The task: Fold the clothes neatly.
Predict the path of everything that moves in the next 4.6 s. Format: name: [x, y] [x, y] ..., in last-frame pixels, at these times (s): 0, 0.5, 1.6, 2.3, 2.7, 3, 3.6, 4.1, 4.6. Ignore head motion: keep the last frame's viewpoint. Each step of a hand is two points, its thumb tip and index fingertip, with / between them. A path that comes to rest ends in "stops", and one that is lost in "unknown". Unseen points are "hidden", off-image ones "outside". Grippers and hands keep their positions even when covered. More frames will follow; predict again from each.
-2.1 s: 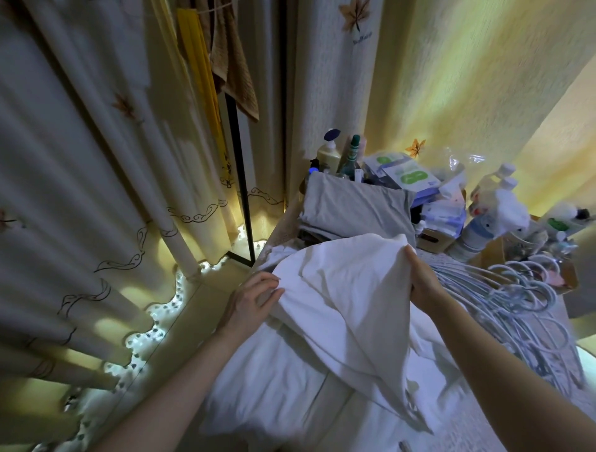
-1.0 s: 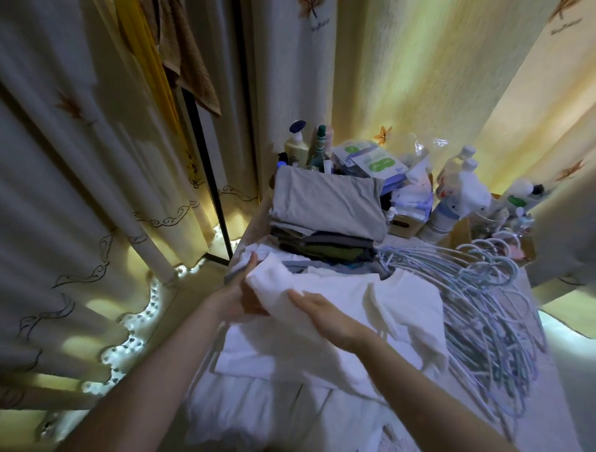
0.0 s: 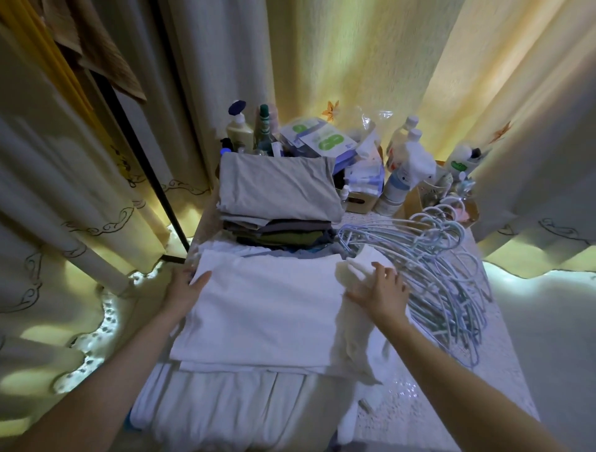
white T-shirt: [284, 312] [297, 314] [252, 314] [269, 310] [250, 317] [216, 318] [228, 304] [282, 234] [273, 174]
left hand: [211, 274]/[201, 272] [199, 307]/[179, 276] [208, 280]/[210, 280] [245, 287]/[248, 262] [236, 267]/[243, 272] [218, 267]/[217, 263] [228, 269]/[217, 215] [243, 207]/[246, 203] [241, 182]/[244, 170]
right hand: [347, 291]/[372, 269] [425, 269]/[419, 269] [325, 273]/[317, 254] [328, 284]/[341, 294] [283, 298]/[290, 276] [243, 287]/[232, 282] [248, 307]/[255, 300] [317, 217]/[325, 203] [326, 183]/[310, 173]

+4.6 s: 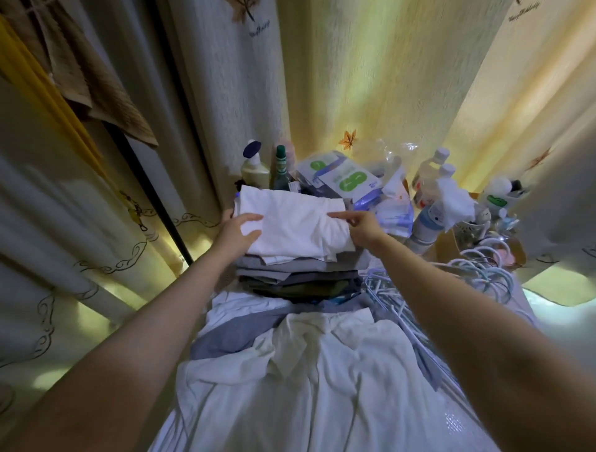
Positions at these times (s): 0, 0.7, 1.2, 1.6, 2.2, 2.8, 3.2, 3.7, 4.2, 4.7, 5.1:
cream collared shirt: [312, 387] [326, 414] [318, 415] [353, 393] [348, 427] [336, 426] [336, 435] [327, 434] [338, 448] [417, 323] hidden
left hand: [258, 231]/[261, 217] [271, 343]/[273, 337] [243, 309]/[249, 311] [236, 261]/[252, 278] [285, 402]/[270, 390] [306, 412]/[304, 414] [294, 418]/[303, 416] outside/[309, 450] [282, 357]/[286, 361] [227, 85]/[237, 91] unknown
right hand: [352, 230]/[333, 218] [363, 320]/[372, 323] [386, 347]/[392, 343] [446, 278]/[446, 266] [420, 356]/[439, 350] [415, 423]/[412, 431] [413, 420]/[423, 441] [408, 445]/outside [453, 381]/[459, 391] [573, 124]/[566, 122] unknown

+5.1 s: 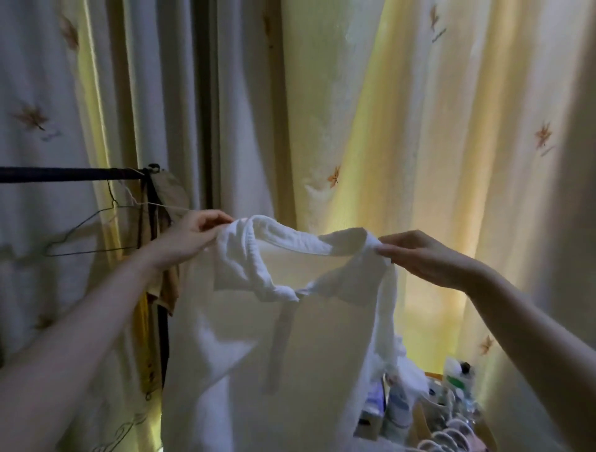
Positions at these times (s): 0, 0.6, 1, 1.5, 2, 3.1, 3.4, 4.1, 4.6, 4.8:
cream collared shirt: [284, 336] [296, 326] [309, 325] [302, 348] [278, 377] [308, 334] [325, 327] [353, 327] [356, 337] [352, 338]
left hand: [236, 228]/[243, 225] [249, 237]/[254, 213] [249, 211]/[256, 217] [274, 241]/[271, 259] [289, 238]/[302, 241] [265, 305]/[271, 301] [256, 303]/[244, 288] [351, 365]/[312, 325] [281, 343]/[284, 351] [254, 318]/[253, 325]
right hand: [374, 246]/[364, 266] [365, 239]/[364, 241] [381, 227]/[367, 228] [336, 241]/[343, 251] [300, 243]/[299, 253] [307, 213]/[334, 211] [317, 215]/[346, 201] [327, 214]/[357, 206] [358, 228]/[381, 215] [375, 245]/[385, 225]

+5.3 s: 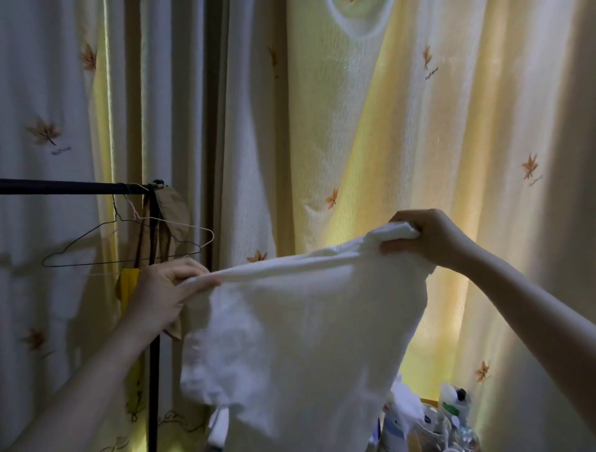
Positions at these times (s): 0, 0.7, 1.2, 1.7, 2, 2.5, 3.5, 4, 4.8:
cream collared shirt: [307, 336] [289, 357] [283, 392] [234, 409] [151, 380] outside outside outside outside
left hand: [221, 288]/[222, 287] [219, 320]/[229, 309] [210, 389]/[214, 364] [147, 419]/[147, 397] [86, 370]/[99, 343] outside outside outside outside
right hand: [378, 251]/[384, 244] [370, 245]/[374, 244] [372, 258]/[374, 262] [324, 292]/[322, 279] [298, 271]/[300, 261] [392, 423]/[379, 412] outside outside outside

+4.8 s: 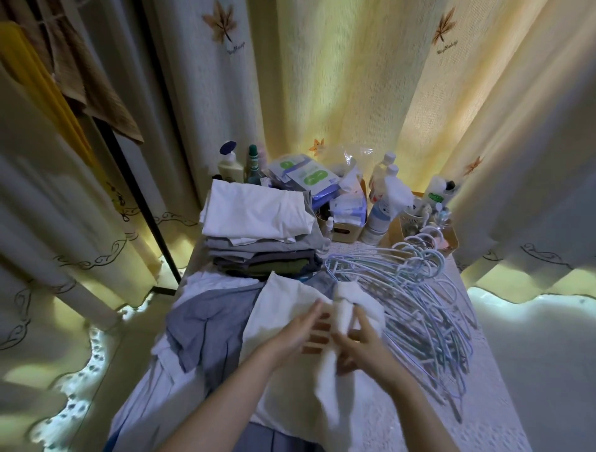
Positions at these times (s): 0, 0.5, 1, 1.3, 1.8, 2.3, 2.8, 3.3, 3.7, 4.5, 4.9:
cream collared shirt: [307, 363] [289, 355] [292, 355] [294, 355] [347, 351] [289, 234] [261, 212] stops
blue-grey T-shirt: [223, 345] [223, 345] [223, 345] [223, 345] [223, 345] [223, 345] [223, 345] [223, 345] [281, 322] [280, 336] [274, 392]
left hand: [324, 303]/[336, 320] [283, 323]/[265, 289] [280, 278]/[281, 284] [283, 279]/[285, 265] [308, 307]/[318, 288] [241, 191]/[237, 169] [225, 212]/[212, 194] [193, 214]/[189, 216] [260, 284]/[264, 276] [234, 281]/[231, 280] [233, 362]/[237, 347]
right hand: [333, 335]/[348, 301] [322, 354]/[338, 371] [320, 386]/[320, 389] [327, 379]/[321, 376] [362, 316]/[348, 315] [351, 205]/[348, 195] [301, 211]/[314, 201] [330, 222]/[333, 228] [330, 281]/[334, 284] [334, 290]/[342, 282] [333, 354]/[331, 353]

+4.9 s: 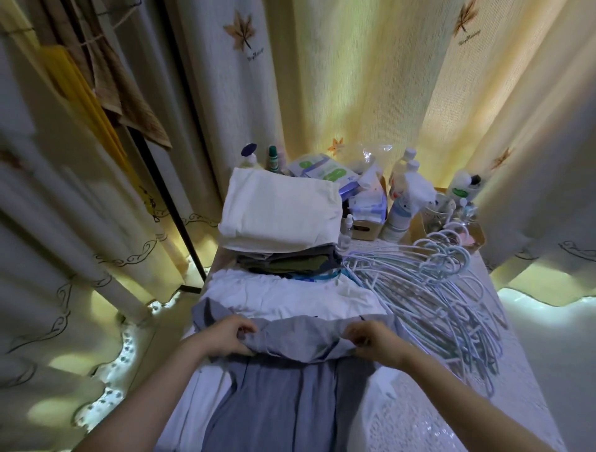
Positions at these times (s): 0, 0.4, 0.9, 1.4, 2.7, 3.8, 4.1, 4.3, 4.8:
blue-grey T-shirt: [293, 377] [294, 384] [291, 382] [302, 335] [318, 372] [297, 343] [346, 214] [363, 127] [393, 152]
left hand: [255, 354]/[259, 339] [252, 383]/[256, 371] [255, 392]/[255, 381] [248, 251]/[249, 251] [306, 305]/[314, 305] [296, 249]/[296, 218] [258, 184]/[291, 179] [253, 138]/[279, 122] [316, 158]/[312, 133]
right hand: [353, 349]/[351, 348] [362, 358]/[344, 354] [344, 408]/[336, 377] [375, 247]/[373, 249] [306, 302]/[313, 311] [304, 238]/[302, 243] [309, 44]/[336, 63] [308, 2]/[360, 14] [336, 11]/[383, 23]

